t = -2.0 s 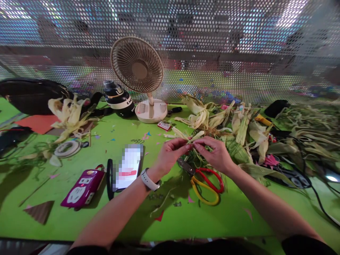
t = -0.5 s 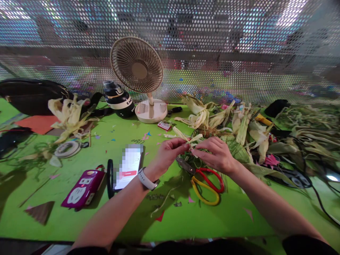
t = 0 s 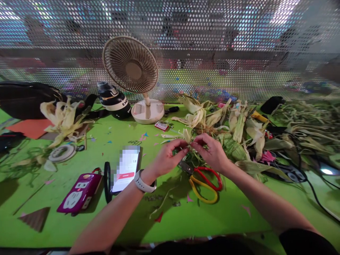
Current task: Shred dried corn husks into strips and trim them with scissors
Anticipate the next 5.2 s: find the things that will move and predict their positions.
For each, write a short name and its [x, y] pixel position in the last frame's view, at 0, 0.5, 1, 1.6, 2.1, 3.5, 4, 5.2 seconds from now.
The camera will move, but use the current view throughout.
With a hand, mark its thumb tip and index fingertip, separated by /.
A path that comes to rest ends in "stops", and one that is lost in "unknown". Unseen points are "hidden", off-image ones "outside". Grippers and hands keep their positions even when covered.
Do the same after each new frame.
left hand: [191, 151]/[192, 149] [192, 150]/[190, 146] [187, 143]/[186, 143] [193, 155]/[193, 151] [193, 151]/[191, 146] [189, 146]/[187, 146] [189, 148]/[187, 149] [187, 150]/[189, 151]
right hand: [192, 145]/[194, 146] [192, 143]/[195, 143] [195, 146]/[190, 143] [193, 148]/[191, 149] [193, 145]/[192, 146] [198, 143]/[197, 146] [198, 141]/[200, 145] [198, 146]/[193, 132]

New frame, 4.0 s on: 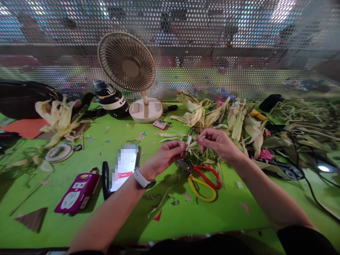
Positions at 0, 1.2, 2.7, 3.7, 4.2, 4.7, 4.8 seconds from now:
left hand: [188, 147]/[185, 148] [185, 149]/[187, 150] [190, 148]/[184, 146] [187, 146]/[186, 141] [189, 148]/[188, 142] [193, 153]/[190, 146] [191, 151]/[190, 146]
right hand: [196, 140]/[198, 143] [196, 145]/[191, 131] [191, 147]/[190, 148] [192, 143]/[190, 145] [192, 145]/[190, 146] [192, 147]/[195, 140] [192, 145]/[195, 141]

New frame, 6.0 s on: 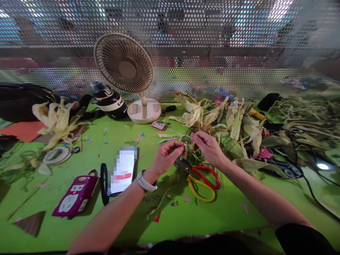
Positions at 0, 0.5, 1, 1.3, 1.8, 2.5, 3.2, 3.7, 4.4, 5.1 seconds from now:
left hand: [185, 148]/[186, 147] [189, 149]/[187, 150] [189, 147]/[187, 148] [188, 146]/[185, 149] [181, 142]/[179, 145] [184, 144]/[181, 147] [190, 149]/[187, 153] [179, 143]/[183, 147] [186, 145]/[185, 146] [191, 151]/[189, 159]
right hand: [191, 136]/[193, 145] [193, 138]/[193, 142] [192, 140]/[191, 142] [191, 140]/[191, 146] [188, 145]/[192, 148] [192, 138]/[190, 144] [195, 139]/[193, 141] [193, 140]/[192, 143] [193, 141]/[191, 143] [199, 134]/[197, 138]

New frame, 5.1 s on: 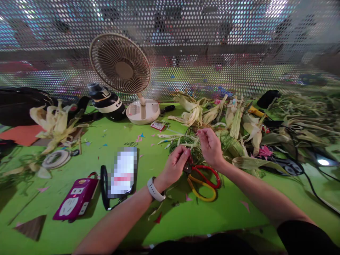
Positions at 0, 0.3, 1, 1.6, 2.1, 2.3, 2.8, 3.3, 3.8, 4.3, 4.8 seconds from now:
small knotted corn husk bundle: [193, 144] [190, 146] [186, 143] [186, 146] [188, 150] [183, 142] [180, 142] [189, 150] [188, 147] [180, 140] [183, 142]
left hand: [191, 151]/[189, 159] [183, 144]/[187, 152] [186, 146]/[185, 152] [192, 151]/[191, 152] [194, 159]/[190, 161] [187, 146]/[186, 148] [184, 143]/[183, 147] [198, 158]/[195, 166] [191, 147]/[192, 148] [183, 144]/[188, 141] [186, 145]/[189, 144]
right hand: [199, 134]/[197, 137] [194, 138]/[192, 142] [189, 143]/[190, 146] [188, 141]/[186, 141] [187, 142]/[188, 149] [189, 140]/[195, 150] [188, 146]/[192, 152] [188, 143]/[188, 147] [197, 136]/[197, 133] [182, 154]/[187, 162] [196, 140]/[195, 143]

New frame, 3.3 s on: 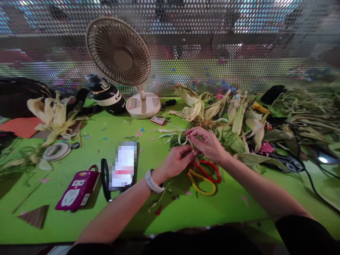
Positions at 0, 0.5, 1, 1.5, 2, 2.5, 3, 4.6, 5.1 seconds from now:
small knotted corn husk bundle: [190, 145] [188, 142] [181, 135] [184, 137] [189, 148] [188, 140] [191, 141] [182, 137] [183, 137]
left hand: [199, 153]/[195, 161] [192, 142]/[193, 143] [184, 139]/[189, 136] [187, 140]/[190, 139] [197, 151]/[199, 152] [191, 144]/[191, 142] [190, 144]/[193, 143] [175, 128]/[181, 134] [183, 136]/[184, 138]
right hand: [189, 137]/[189, 142] [198, 130]/[199, 128] [182, 149]/[187, 156] [197, 134]/[196, 138] [189, 140]/[187, 143] [192, 132]/[191, 135] [195, 130]/[190, 131] [186, 146]/[191, 147] [197, 130]/[190, 133]

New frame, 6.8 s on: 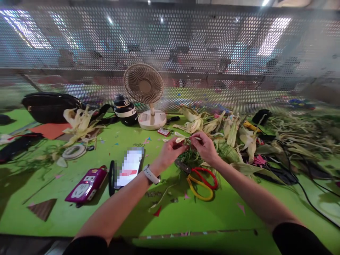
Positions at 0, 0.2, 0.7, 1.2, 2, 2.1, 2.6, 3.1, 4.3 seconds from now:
left hand: [191, 148]/[188, 142] [188, 144]/[187, 141] [186, 142]/[184, 140] [186, 146]/[186, 142] [181, 141]/[183, 137] [182, 141]/[185, 138] [185, 145]/[185, 139] [183, 140]/[182, 140] [186, 142]/[185, 144]
right hand: [191, 139]/[191, 141] [190, 141]/[189, 142] [189, 144]/[187, 146] [190, 139]/[188, 139] [191, 137]/[193, 143] [191, 136]/[194, 143] [192, 137]/[195, 143] [190, 145]/[190, 138] [190, 149]/[186, 141]

